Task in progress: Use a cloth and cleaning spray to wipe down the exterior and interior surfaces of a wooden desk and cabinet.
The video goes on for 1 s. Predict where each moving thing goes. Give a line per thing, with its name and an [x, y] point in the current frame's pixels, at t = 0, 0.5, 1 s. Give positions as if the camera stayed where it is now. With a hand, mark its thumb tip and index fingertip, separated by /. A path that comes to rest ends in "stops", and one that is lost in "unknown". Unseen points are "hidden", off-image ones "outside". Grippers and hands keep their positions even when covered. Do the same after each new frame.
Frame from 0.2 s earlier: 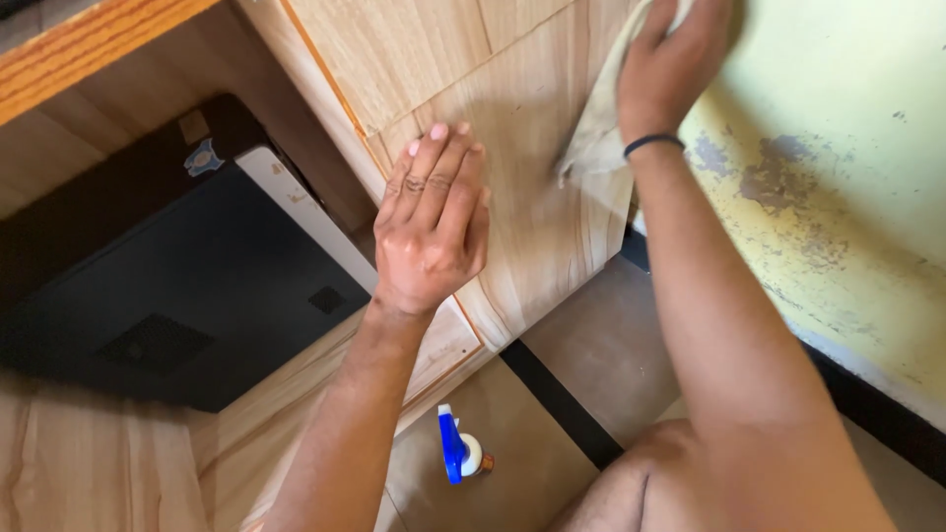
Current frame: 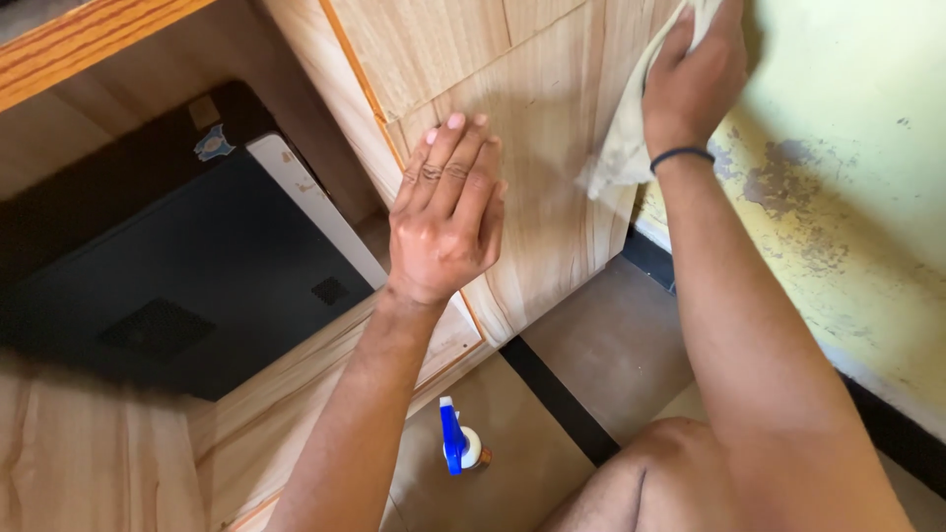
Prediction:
cream cleaning cloth: [633, 106] [505, 180] [582, 163]
left hand: [491, 177]/[493, 143] [445, 218]/[456, 160] [459, 248]/[455, 193]
right hand: [691, 14]/outside [508, 129]/[504, 108] [619, 105]/[653, 83]

